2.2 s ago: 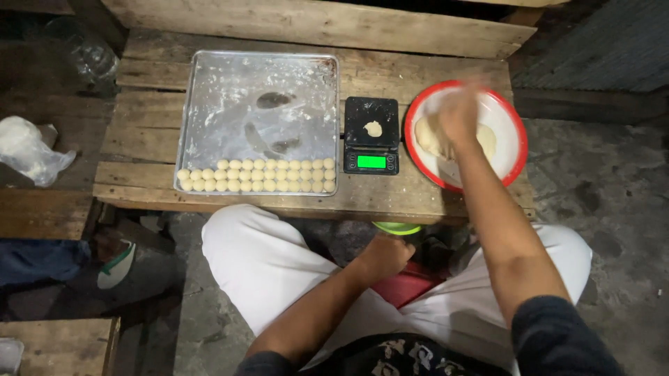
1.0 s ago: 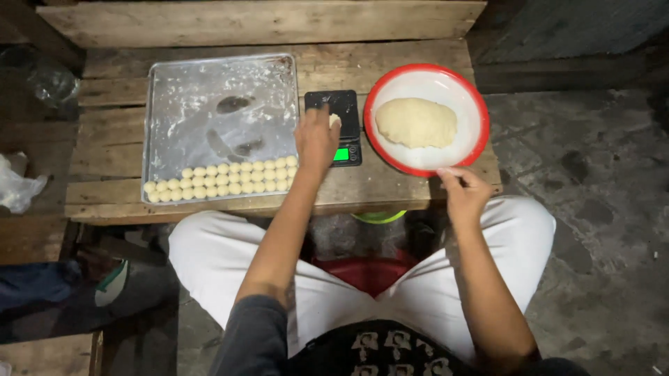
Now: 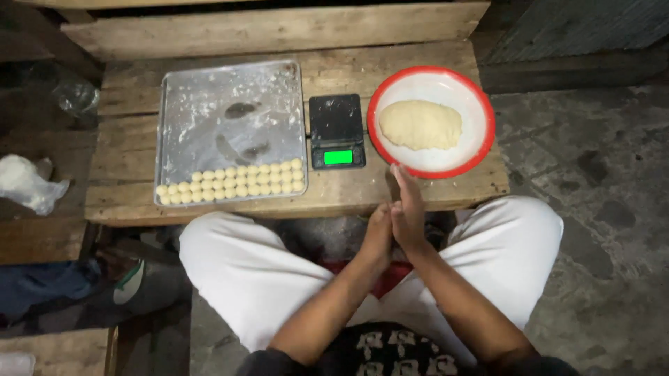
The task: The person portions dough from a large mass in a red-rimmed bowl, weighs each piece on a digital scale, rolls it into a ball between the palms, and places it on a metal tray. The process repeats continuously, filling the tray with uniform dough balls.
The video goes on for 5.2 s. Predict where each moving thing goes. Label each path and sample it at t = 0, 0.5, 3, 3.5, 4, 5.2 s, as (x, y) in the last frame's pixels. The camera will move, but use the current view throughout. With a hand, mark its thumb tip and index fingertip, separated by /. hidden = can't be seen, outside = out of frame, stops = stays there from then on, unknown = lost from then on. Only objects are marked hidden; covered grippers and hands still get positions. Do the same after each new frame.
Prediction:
left hand: (396, 203)/(404, 206) (366, 220)/(387, 210) (379, 250)/(400, 247) (382, 250)/(391, 222) (375, 252)/(383, 228) (174, 171)/(169, 170)
right hand: (395, 214)/(398, 167) (362, 258)/(369, 189) (377, 287)/(393, 235) (381, 251)/(394, 224) (369, 236)/(388, 201) (376, 220)/(371, 225)

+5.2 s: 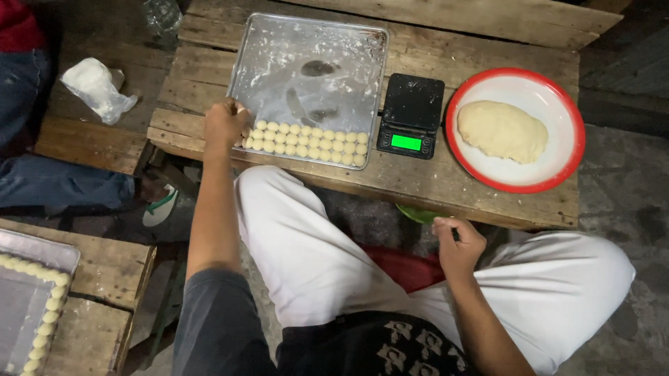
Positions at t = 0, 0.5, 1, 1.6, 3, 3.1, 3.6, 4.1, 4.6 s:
small dough piece rolled into a ball: (241, 110) hidden hidden (255, 125) stops
small dough piece rolled into a ball: hidden hidden hidden hidden (534, 173) (539, 174) (546, 169) (465, 154) (415, 100)
left hand: (246, 115)/(240, 112) (251, 119)/(248, 120) (290, 134)/(278, 108) (491, 215)/(499, 198) (504, 192)/(505, 184) (503, 192)/(507, 183) (504, 177)/(506, 166) (467, 154)/(464, 152) (418, 117)/(415, 112)
right hand: (442, 218)/(435, 221) (451, 217)/(439, 224) (468, 215)/(471, 201) (519, 172)/(530, 151) (528, 178)/(529, 172) (534, 180)/(533, 174) (574, 180)/(584, 158) (501, 181)/(547, 153) (515, 174)/(556, 150)

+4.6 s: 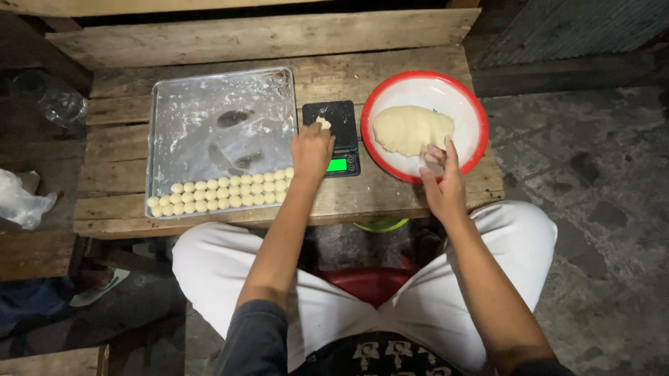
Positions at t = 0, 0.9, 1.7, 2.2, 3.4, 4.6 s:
left hand: (332, 138)/(327, 134) (371, 244)/(369, 239) (399, 215)/(399, 183) (397, 215)/(399, 182) (359, 165)/(359, 166) (313, 123)/(304, 105)
right hand: (423, 168)/(449, 138) (427, 168)/(435, 150) (389, 150)/(390, 143) (404, 157)/(404, 154) (381, 199)/(403, 155) (414, 173)/(427, 153)

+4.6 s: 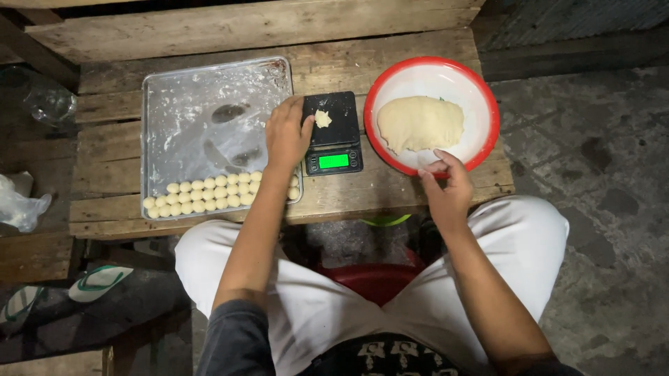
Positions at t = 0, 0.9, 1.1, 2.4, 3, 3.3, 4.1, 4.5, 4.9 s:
small dough piece rolled into a ball: (322, 119) (396, 188) hidden hidden hidden hidden hidden hidden hidden
left hand: (313, 118)/(303, 99) (387, 192)/(389, 186) (393, 217)/(411, 215) (324, 200)/(366, 199) (336, 205)/(374, 202) (357, 226)/(366, 209) (355, 223)/(390, 220) (384, 243)/(399, 232) (350, 307)/(357, 255)
right hand: (421, 172)/(435, 151) (397, 201)/(405, 161) (389, 246)/(393, 175) (320, 324)/(322, 225) (343, 247)/(354, 198) (348, 259)/(367, 196) (368, 280)/(387, 215) (358, 280)/(370, 230) (371, 269)/(392, 223)

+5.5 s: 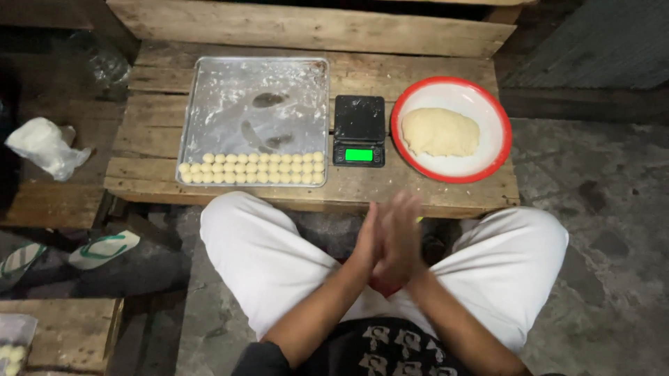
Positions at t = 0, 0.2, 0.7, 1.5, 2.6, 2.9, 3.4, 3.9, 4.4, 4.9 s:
small dough piece rolled into a ball: hidden hidden hidden (173, 145) (195, 152) (200, 154) stops
left hand: (385, 189)/(408, 193) (383, 206)/(414, 197) (391, 226)/(397, 221) (180, 141)/(170, 157) (220, 163)/(204, 143) (177, 158)/(170, 165) (178, 170)/(173, 177) (171, 164)/(167, 160) (409, 205)/(416, 188) (437, 213)/(445, 187)
right hand: (381, 275)/(396, 214) (375, 259)/(397, 203) (407, 240)/(429, 184) (544, 205)/(549, 181) (527, 194)/(531, 181) (530, 195)/(534, 179) (520, 189)/(523, 175) (498, 153)/(514, 140) (416, 150)/(412, 141) (421, 136)/(420, 137)

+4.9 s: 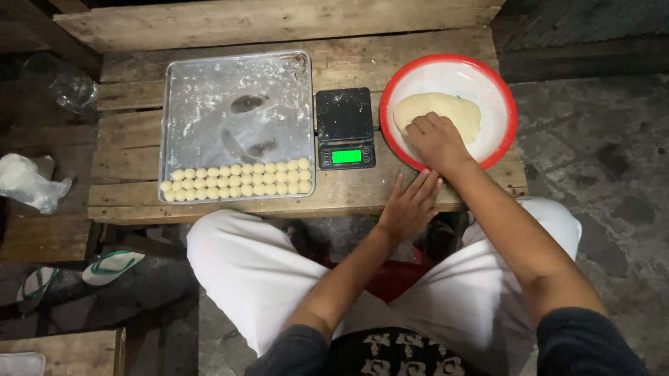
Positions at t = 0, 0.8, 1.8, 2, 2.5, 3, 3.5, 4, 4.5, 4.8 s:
small dough lump: hidden hidden hidden hidden (459, 152) (438, 151) (377, 129) (347, 116) stops
left hand: (437, 211)/(443, 183) (430, 212)/(443, 185) (412, 153)/(425, 135) (419, 152)/(432, 124) (417, 153)/(429, 121) (434, 157)/(439, 143) (386, 136)/(372, 126) (345, 118)/(343, 110) (392, 230)/(390, 228) (400, 251)/(391, 249)
right hand: (412, 130)/(411, 130) (418, 144)/(428, 124) (426, 146)/(435, 134) (432, 148)/(431, 146) (458, 158)/(455, 152) (442, 161)/(439, 153) (438, 157)/(473, 128) (454, 149)/(474, 128) (427, 157)/(424, 143) (419, 150)/(419, 142)

